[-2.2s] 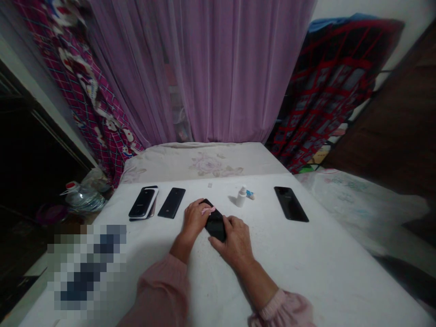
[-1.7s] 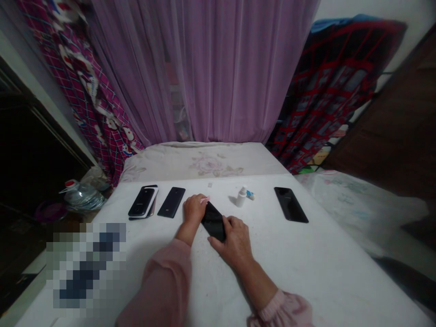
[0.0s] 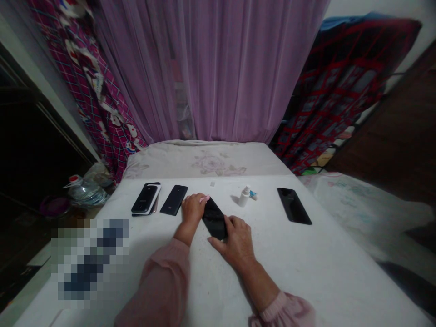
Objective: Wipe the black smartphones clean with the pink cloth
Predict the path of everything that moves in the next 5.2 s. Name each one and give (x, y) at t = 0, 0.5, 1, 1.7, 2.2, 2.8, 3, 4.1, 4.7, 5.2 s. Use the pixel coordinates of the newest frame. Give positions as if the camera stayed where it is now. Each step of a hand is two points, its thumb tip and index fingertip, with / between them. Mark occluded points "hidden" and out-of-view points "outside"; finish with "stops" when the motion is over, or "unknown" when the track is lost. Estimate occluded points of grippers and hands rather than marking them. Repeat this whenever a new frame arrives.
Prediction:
pink cloth: (204, 199) (204, 198) (201, 207) (200, 200) (197, 206) (197, 202) (198, 201) (199, 201) (197, 222) (200, 211)
left hand: (205, 198)/(205, 199) (205, 196)/(205, 198) (200, 206)/(203, 205) (202, 198)/(202, 200) (198, 206)/(201, 205) (199, 200)/(199, 201) (199, 200)/(200, 201) (201, 201)/(201, 203) (198, 222)/(203, 221) (201, 212)/(204, 212)

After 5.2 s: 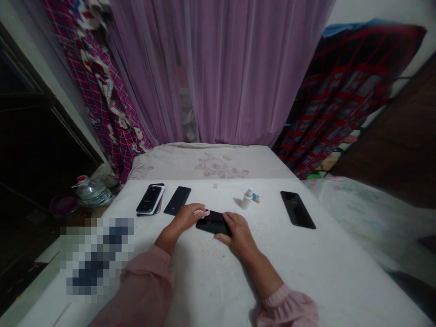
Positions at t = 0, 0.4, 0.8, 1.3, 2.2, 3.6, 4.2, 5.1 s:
black smartphone: (215, 223) (215, 215) stops
pink cloth: (202, 213) (203, 202) (203, 213) (203, 220) (204, 211) (203, 212) (203, 219) (201, 207)
left hand: (204, 213)/(206, 214) (205, 203)/(207, 206) (203, 214)/(206, 216) (207, 222)/(205, 223) (206, 211)/(208, 212) (204, 215)/(206, 214) (205, 222)/(205, 222) (204, 209)/(204, 209)
right hand: (215, 235)/(221, 214) (220, 224)/(220, 210) stops

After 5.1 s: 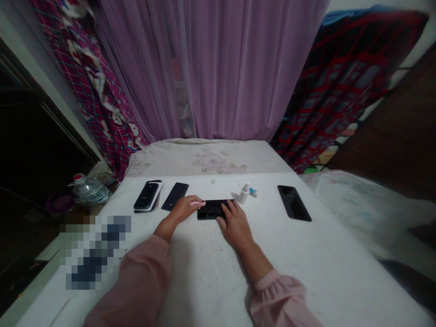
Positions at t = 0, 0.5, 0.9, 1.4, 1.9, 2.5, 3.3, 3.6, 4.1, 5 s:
pink cloth: (199, 203) (197, 217) (197, 212) (198, 202) (198, 203) (198, 216) (202, 203) (202, 200) (201, 214) (198, 210)
left hand: (201, 204)/(202, 205) (199, 222)/(200, 221) (203, 214)/(199, 215) (204, 202)/(201, 205) (203, 204)/(203, 206) (201, 220)/(202, 219) (206, 204)/(205, 204) (206, 200)/(205, 202) (203, 215)/(204, 214) (202, 212)/(200, 213)

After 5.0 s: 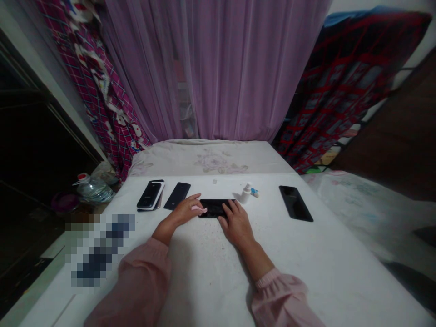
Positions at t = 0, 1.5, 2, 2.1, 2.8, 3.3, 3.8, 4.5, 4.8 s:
pink cloth: (200, 209) (199, 216) (201, 207) (201, 203) (199, 200) (198, 199) (203, 198) (213, 204) (195, 200)
left hand: (204, 211)/(202, 212) (203, 218)/(202, 218) (204, 208)/(204, 208) (204, 205)/(204, 205) (202, 200)/(202, 202) (201, 198)/(200, 199) (207, 197)/(205, 200) (218, 204)/(216, 207) (197, 198)/(197, 199)
right hand: (221, 217)/(223, 204) (221, 217)/(222, 204) (221, 217)/(222, 204) (220, 217)/(222, 204) (221, 217)/(224, 202) (219, 222)/(221, 211) (219, 225)/(227, 209) (218, 227)/(226, 209) (219, 223)/(226, 208)

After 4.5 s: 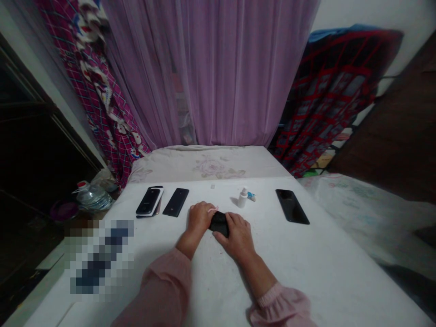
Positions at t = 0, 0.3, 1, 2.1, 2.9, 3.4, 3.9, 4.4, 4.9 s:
black smartphone: (217, 222) (214, 216) (215, 217) (214, 211) (211, 214) (215, 217) stops
pink cloth: (212, 209) (194, 205) (201, 211) (200, 213) (200, 206) (197, 211) (201, 217) (198, 219) (197, 218)
left hand: (216, 208)/(215, 211) (196, 203)/(196, 204) (201, 215)/(204, 214) (200, 214)/(200, 217) (200, 207)/(203, 204) (199, 211)/(201, 211) (199, 224)/(203, 217) (200, 219)/(201, 218) (199, 218)/(202, 216)
right hand: (217, 232)/(224, 213) (218, 227)/(224, 212) (219, 228)/(225, 212) (223, 221)/(221, 206) (226, 222)/(220, 209) (216, 228)/(220, 211) (218, 224)/(232, 209) (213, 229)/(226, 209) (213, 229)/(226, 209)

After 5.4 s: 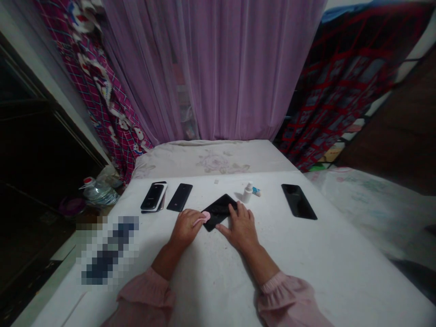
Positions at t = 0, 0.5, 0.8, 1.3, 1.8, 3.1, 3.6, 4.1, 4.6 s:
pink cloth: (204, 217) (206, 211) (204, 205) (205, 214) (205, 220) (219, 198) (214, 204) (202, 221) (202, 219)
left hand: (204, 219)/(208, 218) (207, 211)/(209, 211) (206, 205)/(208, 205) (205, 214)/(209, 213) (206, 220)/(209, 218) (223, 199)/(223, 198) (217, 205)/(218, 204) (202, 222)/(205, 222) (203, 218)/(206, 219)
right hand: (217, 224)/(230, 205) (218, 224)/(230, 205) (218, 224)/(229, 205) (216, 225)/(228, 204) (211, 238)/(226, 209) stops

